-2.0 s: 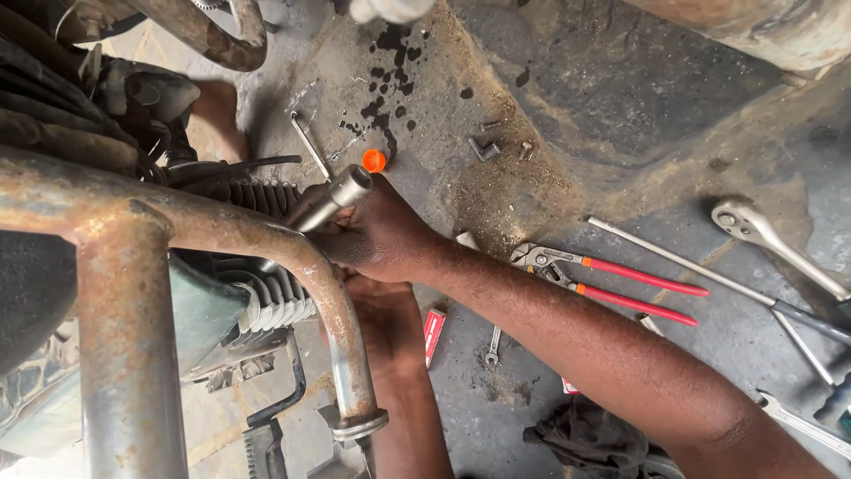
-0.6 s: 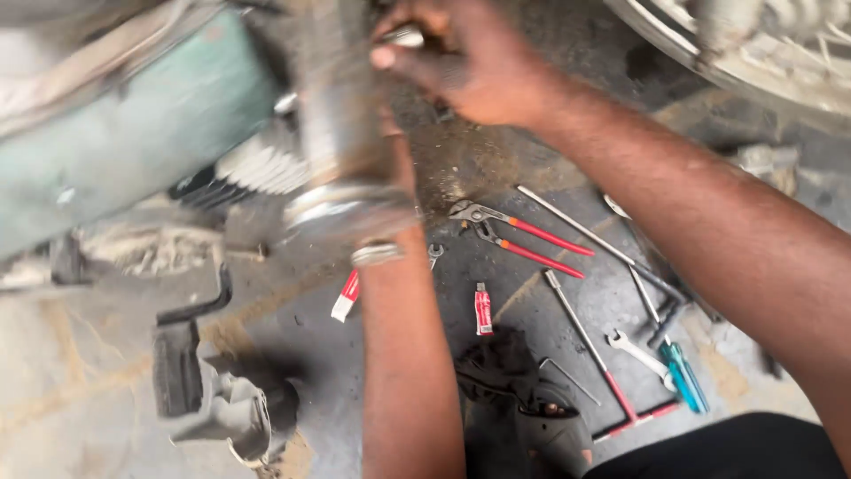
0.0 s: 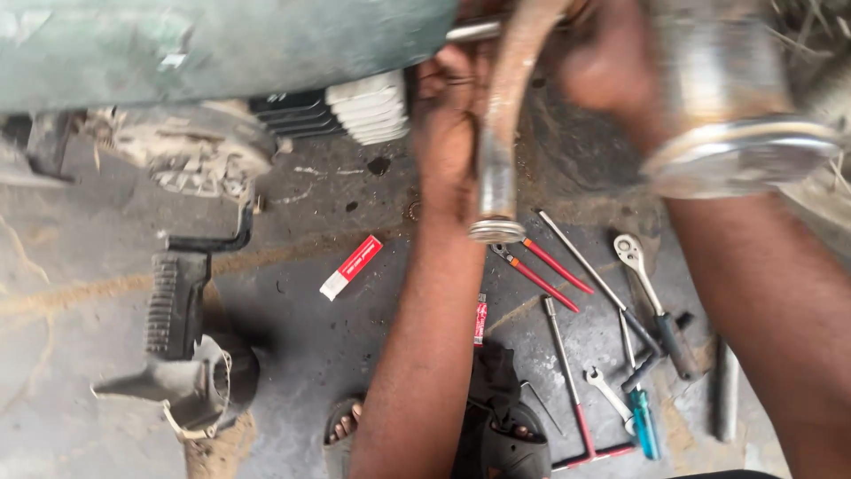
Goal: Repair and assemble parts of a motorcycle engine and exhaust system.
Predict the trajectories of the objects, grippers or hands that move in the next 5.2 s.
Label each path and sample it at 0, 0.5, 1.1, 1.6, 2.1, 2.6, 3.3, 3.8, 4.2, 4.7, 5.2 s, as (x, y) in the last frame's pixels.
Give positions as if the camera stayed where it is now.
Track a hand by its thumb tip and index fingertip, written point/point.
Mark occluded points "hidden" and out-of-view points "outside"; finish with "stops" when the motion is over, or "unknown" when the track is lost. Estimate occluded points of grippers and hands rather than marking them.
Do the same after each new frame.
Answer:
chrome tubular socket wrench: (481, 29) (511, 13) (497, 19) (516, 1) (549, 62) (563, 132) (469, 210) (471, 77) (457, 46) (417, 66) (474, 45)
left hand: (448, 54)/(460, 24) (464, 39)/(464, 29) (469, 36)/(483, 29) (473, 16)/(474, 17) (535, 81)/(525, 40) (575, 152)/(578, 117) (453, 195)/(450, 186) (466, 160)/(458, 140) (417, 155)/(414, 136) (452, 59)/outside (408, 49)/(426, 21)
right hand: (538, 7)/(523, 17) (538, 4)/(543, 6) (525, 21)/(521, 19) outside/(554, 7) (586, 47)/(577, 48) (584, 112)/(575, 86) (478, 228)/(478, 221) (474, 82)/(485, 69) (455, 61)/(470, 39) (448, 39)/(439, 48) (519, 59)/(526, 31)

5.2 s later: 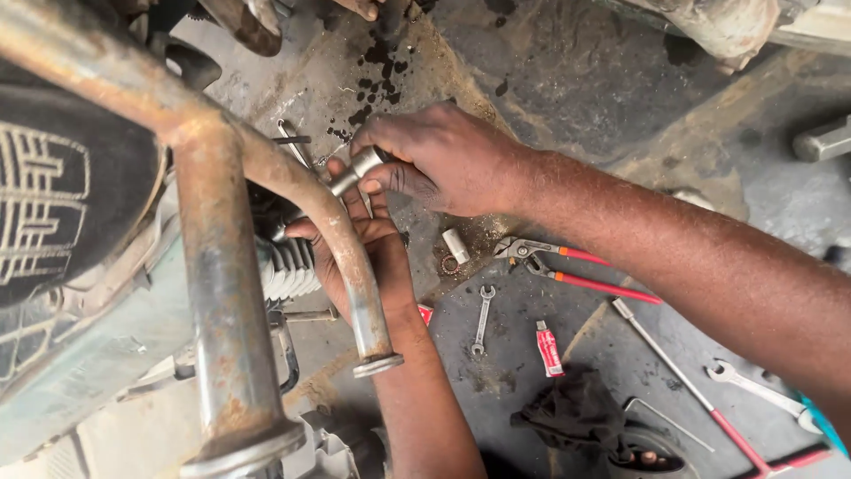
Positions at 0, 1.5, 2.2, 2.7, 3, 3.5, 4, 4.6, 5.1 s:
chrome tubular socket wrench: (338, 186) hidden (321, 194) (309, 185) (393, 210) (471, 251) (330, 166) (325, 162) (321, 159)
black kick-start lever with ribbed pedal: (283, 386) (251, 398) (248, 403) (279, 385) (273, 392) (249, 407) (253, 393) (245, 399) (244, 394)
left hand: (302, 214)/(297, 193) (280, 388)/(253, 388) (289, 384)/(264, 383) (301, 382)/(287, 383) (277, 395)/(267, 401) (258, 402)/(248, 406) (265, 392)/(251, 398) (261, 402)/(226, 405) (369, 242)/(378, 228)
right hand: (371, 180)/(364, 155) (377, 170)/(368, 153) (317, 185)/(316, 143) (342, 174)/(357, 150) (421, 199)/(430, 193) (478, 256)/(474, 248) (336, 170)/(333, 160) (325, 160)/(342, 158) (341, 163)/(331, 146)

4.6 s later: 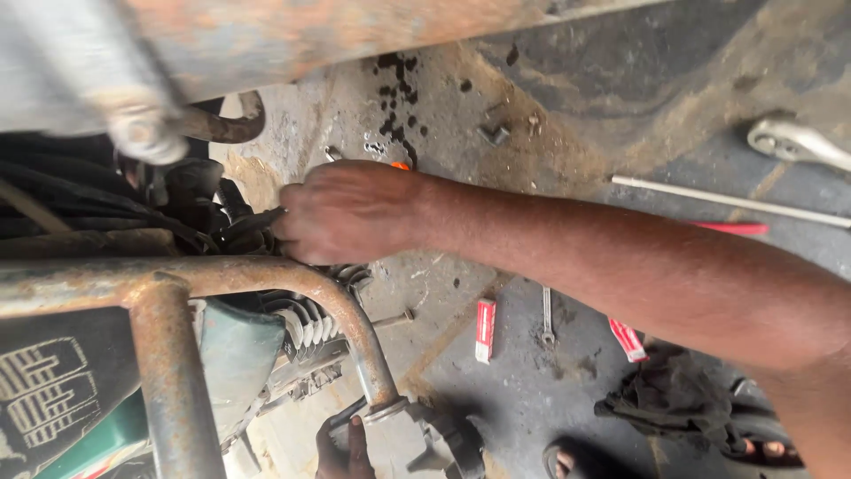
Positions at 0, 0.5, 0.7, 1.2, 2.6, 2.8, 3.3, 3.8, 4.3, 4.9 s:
chrome tubular socket wrench: (316, 252) (313, 249) (306, 283) (345, 237) (346, 258) (343, 255) (352, 244) (373, 242) (371, 243) (364, 250)
left hand: (355, 419)/(332, 422) (382, 303)/(392, 281) (316, 302)/(323, 260) (340, 255)/(337, 229) (346, 280)/(338, 251) (345, 268)/(346, 237) (339, 261)/(334, 222) (365, 263)/(365, 236) (356, 270)/(353, 255) (368, 268)/(370, 249)
right hand: (318, 248)/(332, 242) (332, 246)/(318, 236) (336, 246)/(327, 232) (355, 251)/(344, 236) (347, 266)/(351, 238) (359, 249)/(370, 232) (339, 217)/(374, 220) (379, 230)/(429, 225) (362, 274)/(375, 243) (361, 284)/(357, 250)

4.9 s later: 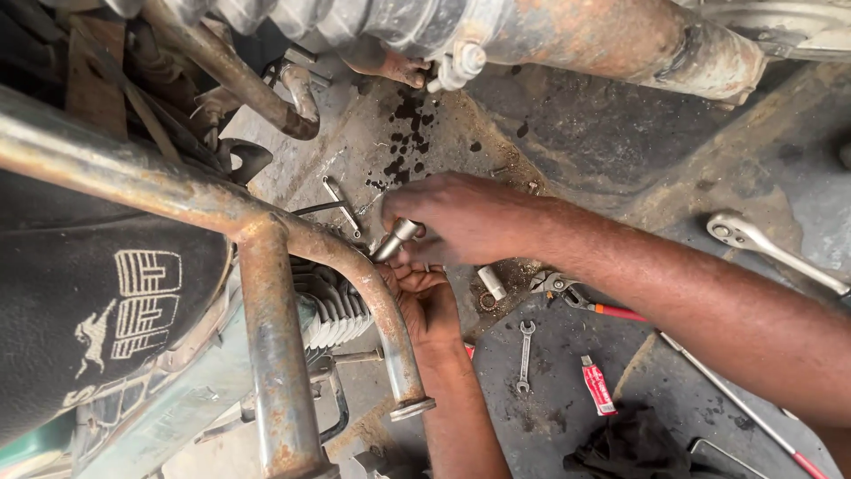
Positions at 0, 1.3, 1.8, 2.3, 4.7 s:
right hand: (400, 265)/(396, 235) (382, 261)/(396, 234) (406, 235)/(412, 234) (411, 251)/(411, 238) (399, 255)/(394, 242)

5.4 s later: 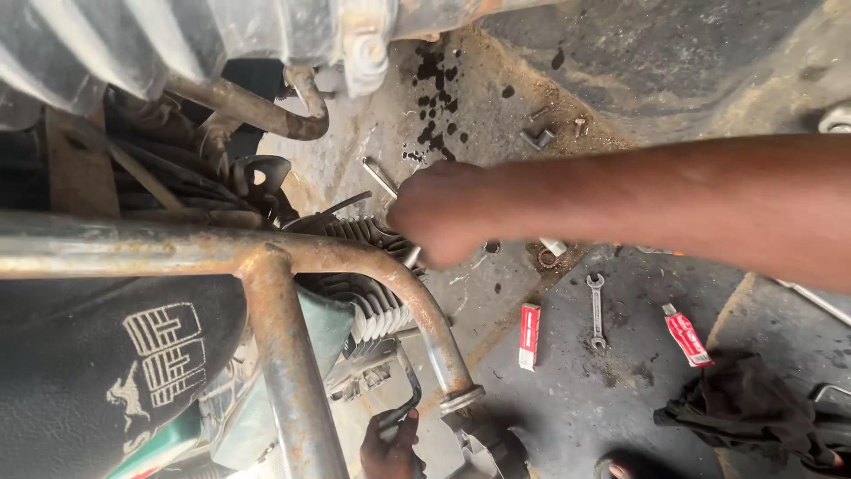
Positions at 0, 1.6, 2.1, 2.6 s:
left hand: (413, 409)/(402, 414) (410, 408)/(397, 409) (408, 405)/(396, 408) (406, 399)/(388, 400)
right hand: (434, 247)/(430, 229) (426, 245)/(437, 233) (425, 240)/(430, 225) (432, 213)/(452, 210)

